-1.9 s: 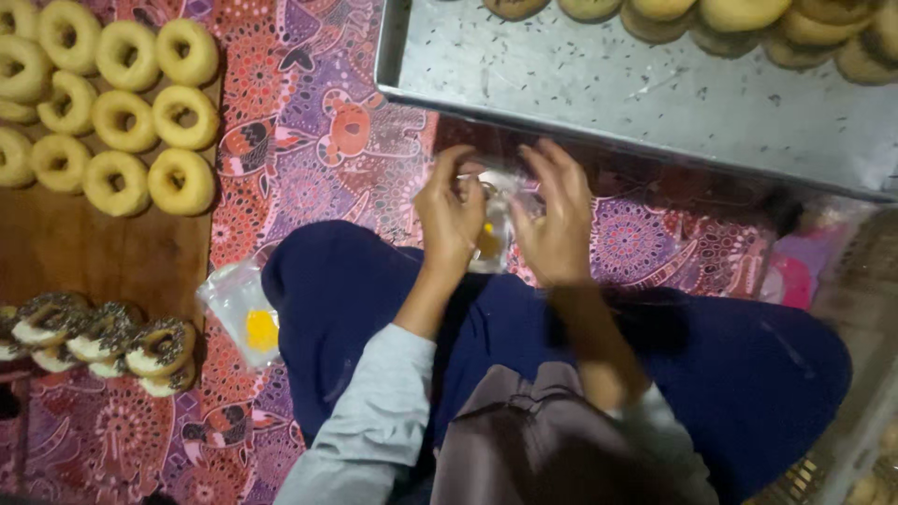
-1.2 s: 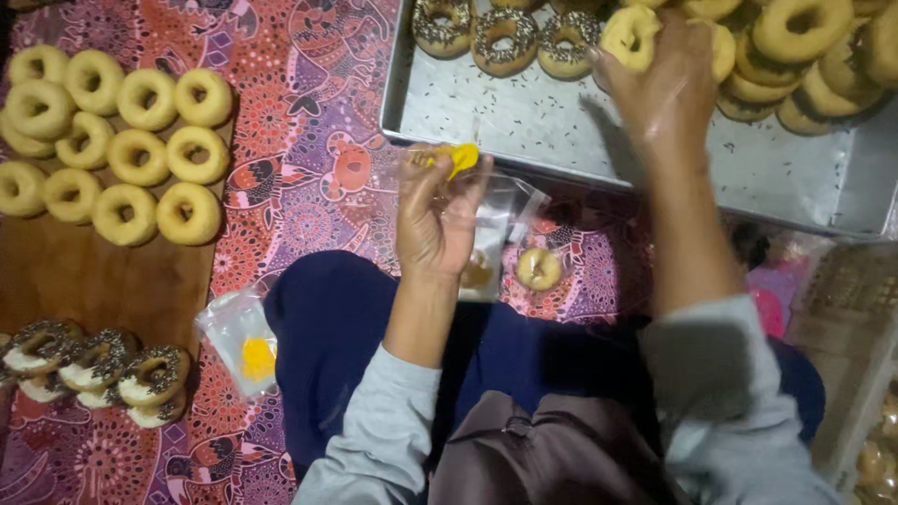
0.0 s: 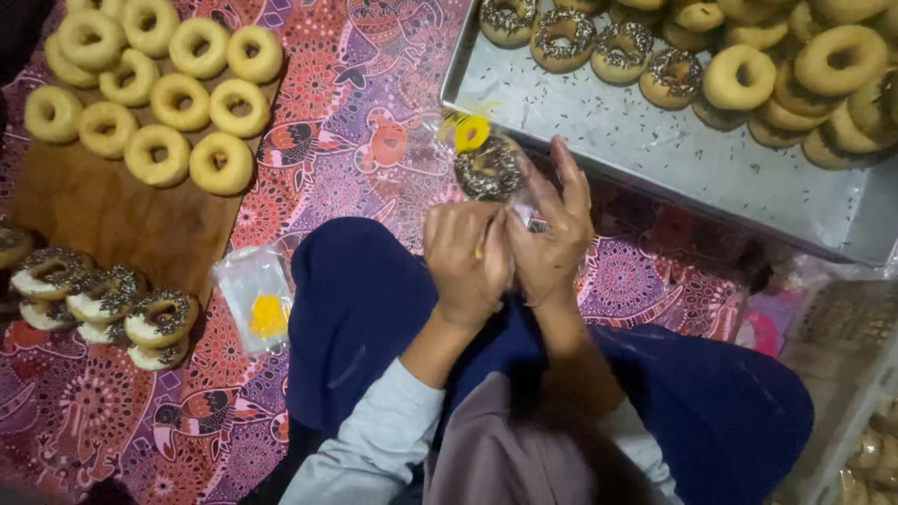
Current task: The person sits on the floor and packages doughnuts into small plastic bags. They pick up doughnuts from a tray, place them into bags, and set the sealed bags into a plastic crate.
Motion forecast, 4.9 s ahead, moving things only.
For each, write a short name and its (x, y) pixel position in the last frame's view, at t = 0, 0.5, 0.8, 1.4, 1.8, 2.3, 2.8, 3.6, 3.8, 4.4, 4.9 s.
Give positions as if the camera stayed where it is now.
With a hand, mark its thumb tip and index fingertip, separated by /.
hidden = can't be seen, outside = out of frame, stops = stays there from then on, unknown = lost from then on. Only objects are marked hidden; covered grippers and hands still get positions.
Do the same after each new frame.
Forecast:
sprinkled doughnut: (488, 168) (414, 288) (360, 371) (368, 326) (398, 333) (415, 295) (565, 262) (571, 278) stops
clear bag with yellow logo: (480, 154) (427, 279) (384, 340) (388, 312) (408, 324) (417, 294) (562, 263) (570, 278) stops
sprinkled doughnut: (563, 39) (563, 39) (563, 39) (563, 39) (563, 39) (563, 39) (563, 39) (563, 39) (563, 39) (576, 66) (549, 71)
clear bag with yellow logo: hidden hidden hidden hidden hidden hidden (515, 234) (511, 245) (507, 210) (419, 193) (415, 191)
left hand: (510, 227)/(494, 211) (414, 298)/(414, 285) (358, 324)/(371, 316) (359, 329)/(354, 310) (370, 304)/(381, 299) (389, 309)/(387, 319) (511, 211)/(511, 200) (529, 230)/(531, 222) (494, 237)/(467, 197) (377, 178)/(408, 171) (375, 177)/(405, 168)
right hand: (505, 212)/(527, 163) (451, 290)/(439, 260) (387, 358)/(383, 347) (414, 322)/(410, 281) (428, 290)/(408, 288) (454, 292)/(462, 288) (586, 241)/(600, 227) (543, 244)/(541, 223) (511, 255)/(511, 220) (546, 100)/(604, 54) (524, 117)/(570, 58)

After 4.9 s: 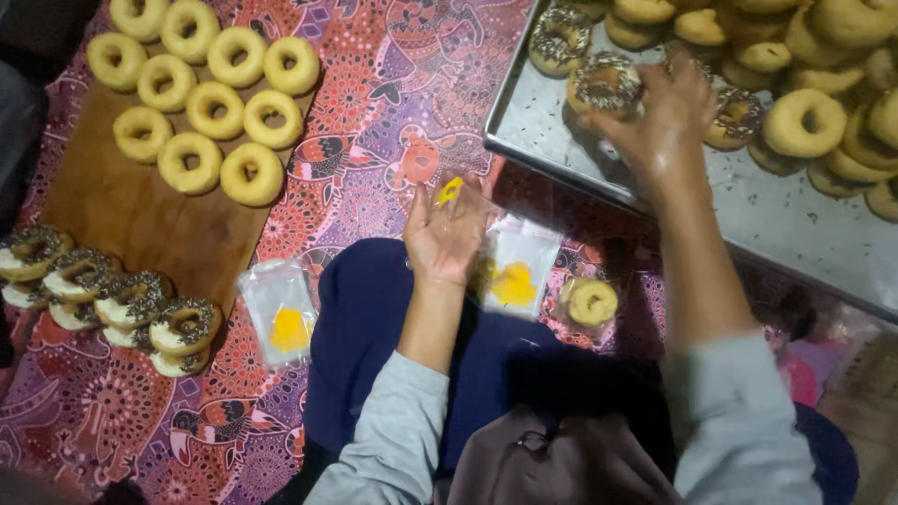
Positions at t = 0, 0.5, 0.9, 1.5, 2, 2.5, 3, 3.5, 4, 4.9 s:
sprinkled doughnut: (606, 88) (484, 246) (492, 277) (405, 406) (414, 383) (436, 372) (481, 304) (607, 278) (636, 276) hidden
clear bag with yellow logo: (455, 203) (473, 220) (488, 245) (424, 364) (431, 349) (444, 348) (476, 297) (599, 275) (612, 273) hidden
clear bag with yellow logo: hidden hidden hidden (476, 331) (490, 305) (507, 262) (507, 262) (507, 262) (507, 262) (515, 233)
left hand: (415, 186)/(446, 179) (435, 203)/(471, 175) (499, 323)/(476, 271) (400, 338)/(412, 332) (407, 347)/(414, 333) (404, 321)/(418, 319) (463, 320)/(458, 326) (586, 275)/(577, 281) (589, 280)/(602, 272) (520, 202)/(513, 190)
right hand: (577, 136)/(632, 77) (491, 273)/(520, 219) (514, 291)/(522, 233) (435, 374)/(439, 372) (464, 341)/(454, 307) (473, 317)/(456, 310) (514, 307)/(515, 298) (619, 276)/(626, 261) (617, 284)/(631, 255) (745, 327)/(780, 306)

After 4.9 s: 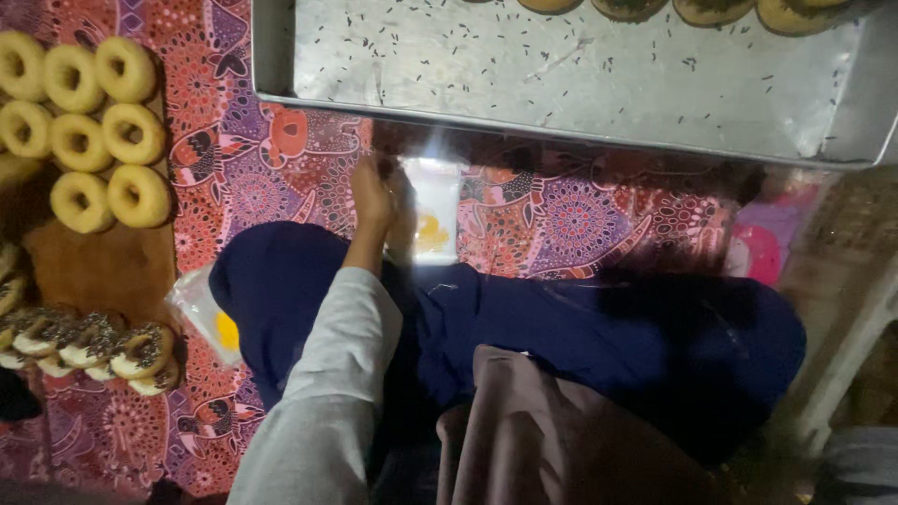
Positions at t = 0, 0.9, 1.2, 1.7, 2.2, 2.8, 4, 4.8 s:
sprinkled doughnut: (290, 18) (290, 18) (290, 18) (290, 18) (290, 18) (293, 98) (274, 440) (276, 389)
clear bag with yellow logo: (398, 210) (354, 301) (363, 330) (325, 324) (286, 281) (219, 250) (264, 435) (269, 392)
left hand: (400, 170)/(388, 159) (401, 307)/(348, 271) (379, 284)/(386, 275) (336, 271)/(329, 263) (276, 261)/(250, 226) (195, 245)/(202, 221) (252, 423)/(258, 409) (230, 439)/(228, 413)
right hand: (648, 238)/(684, 199) (414, 248)/(416, 235) (402, 285)/(398, 233) (384, 294)/(371, 274) (365, 301)/(336, 277) (304, 148)/(328, 70) (277, 437)/(277, 409) (328, 376)/(319, 330)

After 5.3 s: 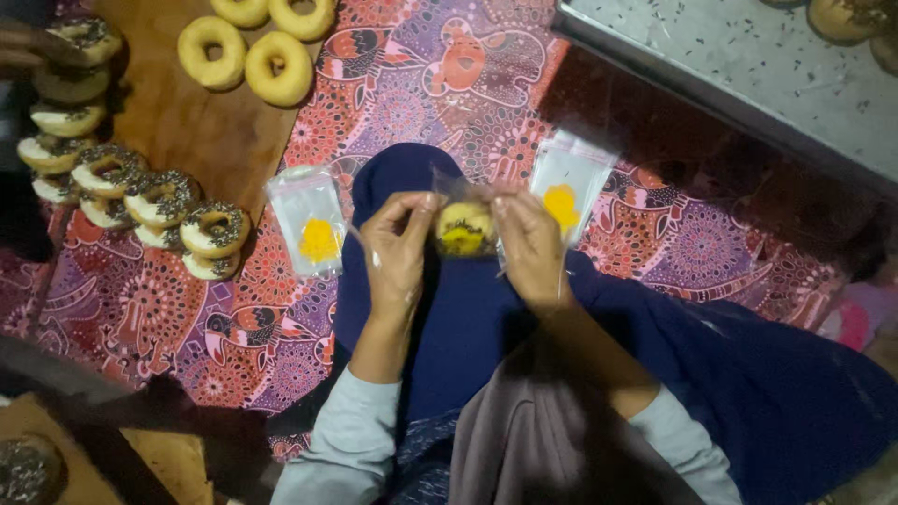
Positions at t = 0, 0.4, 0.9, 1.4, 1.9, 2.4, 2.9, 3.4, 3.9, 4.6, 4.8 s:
sprinkled doughnut: (464, 229) (494, 196) (636, 207) (649, 221) stops
clear bag with yellow logo: (464, 222) (492, 197) (635, 208) (649, 221) stops
sprinkled doughnut: outside outside outside outside outside outside (598, 74) (491, 230) (482, 249) (495, 239) (477, 177)
clear bag with yellow logo: hidden hidden (586, 174) (649, 136) (603, 130) (530, 79) (587, 59) (489, 224) (480, 247) (493, 235) (473, 179)
left hand: (427, 203)/(437, 201) (476, 208)/(472, 212) (586, 155)/(589, 147) (637, 104)/(642, 76) (587, 71)/(581, 48) (485, 54)/(528, 44) (557, 91)/(594, 63) (473, 207)/(482, 201) (468, 214)/(475, 205) (459, 199)/(474, 198) (453, 202)/(454, 211)
right hand: (499, 203)/(480, 194) (530, 205)/(533, 207) (665, 169)/(679, 166) (688, 139)/(695, 124) (654, 121)/(650, 100) (738, 42)/(781, 10) (579, 121)/(635, 57) (517, 218)/(522, 202) (488, 213)/(482, 181) (525, 207)/(505, 203) (533, 197)/(530, 201)

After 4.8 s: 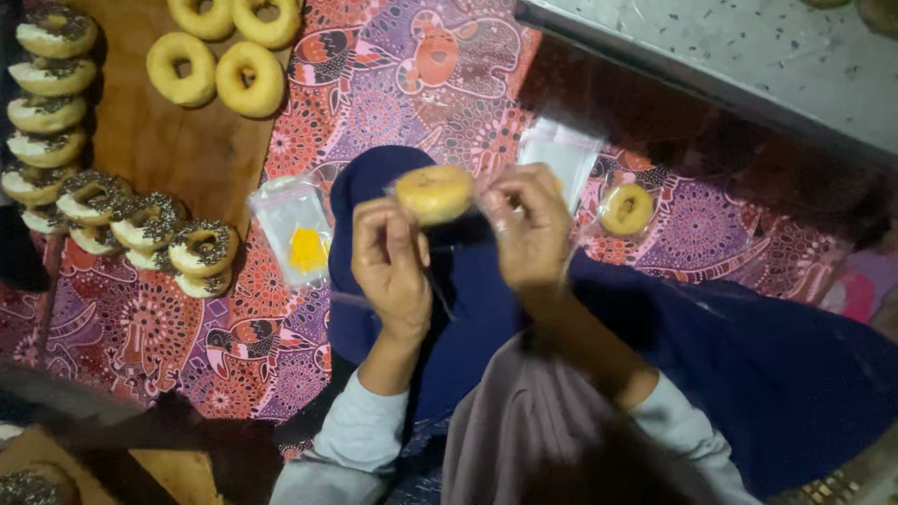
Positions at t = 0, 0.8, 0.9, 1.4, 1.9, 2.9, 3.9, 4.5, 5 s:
sprinkled doughnut: (434, 194) (636, 194) (632, 194) (635, 213) (637, 232) stops
clear bag with yellow logo: (434, 194) (632, 195) (631, 195) (634, 213) (637, 232) stops
sprinkled doughnut: outside outside outside outside outside (584, 117) (434, 303) (426, 278) (451, 265)
clear bag with yellow logo: hidden (571, 170) (579, 166) (626, 133) (620, 121) (593, 109) (436, 291) (425, 272) (452, 256)
left hand: (408, 224)/(412, 232) (566, 145)/(566, 139) (575, 152)/(576, 146) (611, 105)/(611, 76) (596, 68)/(580, 44) (576, 132)/(606, 90) (412, 268)/(417, 251) (408, 272)/(392, 247) (404, 238)/(415, 235)
right hand: (493, 209)/(491, 213) (660, 166)/(683, 151) (650, 149)/(679, 130) (651, 148)/(667, 116) (687, 119)/(686, 104) (589, 167)/(645, 105) (440, 289)/(433, 272) (468, 274)/(459, 244) (480, 221)/(459, 224)

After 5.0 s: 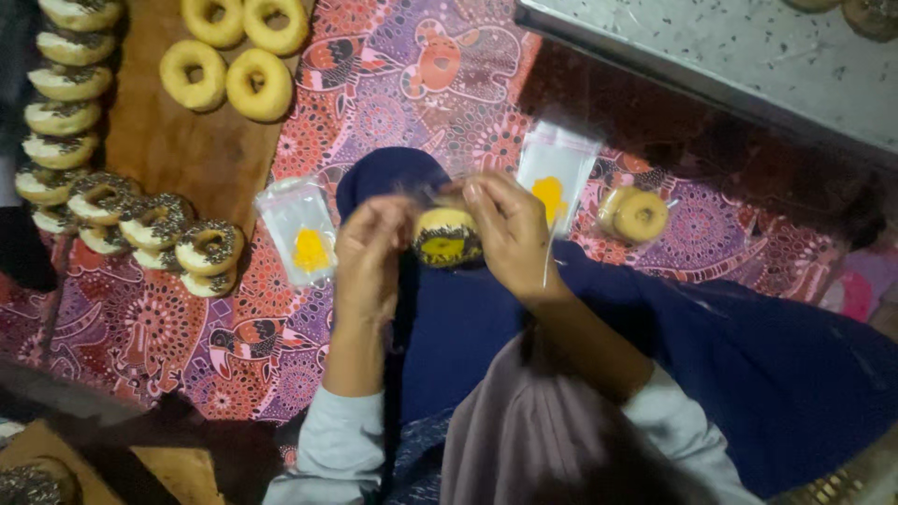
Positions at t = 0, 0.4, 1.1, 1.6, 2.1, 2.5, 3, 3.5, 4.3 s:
sprinkled doughnut: (446, 237) (450, 175) (655, 186) (636, 167) outside hidden hidden hidden hidden
clear bag with yellow logo: (446, 229) (442, 178) (651, 188) (616, 172) outside hidden hidden hidden hidden
clear bag with yellow logo: hidden hidden hidden hidden (548, 131) (521, 145) (729, 182) (783, 119) (603, 12)
left hand: (400, 213)/(411, 210) (391, 204)/(396, 210) (617, 167)/(600, 173) (600, 171)/(592, 171) (549, 116)/(554, 98) (512, 140)/(517, 128) (684, 200)/(725, 170) (760, 122)/(772, 91) outside
right hand: (472, 191)/(453, 196) (486, 168)/(485, 175) (663, 181)/(667, 179) (635, 165)/(630, 156) outside outside (791, 188)/(815, 152) (797, 155)/(818, 112) (759, 19)/outside

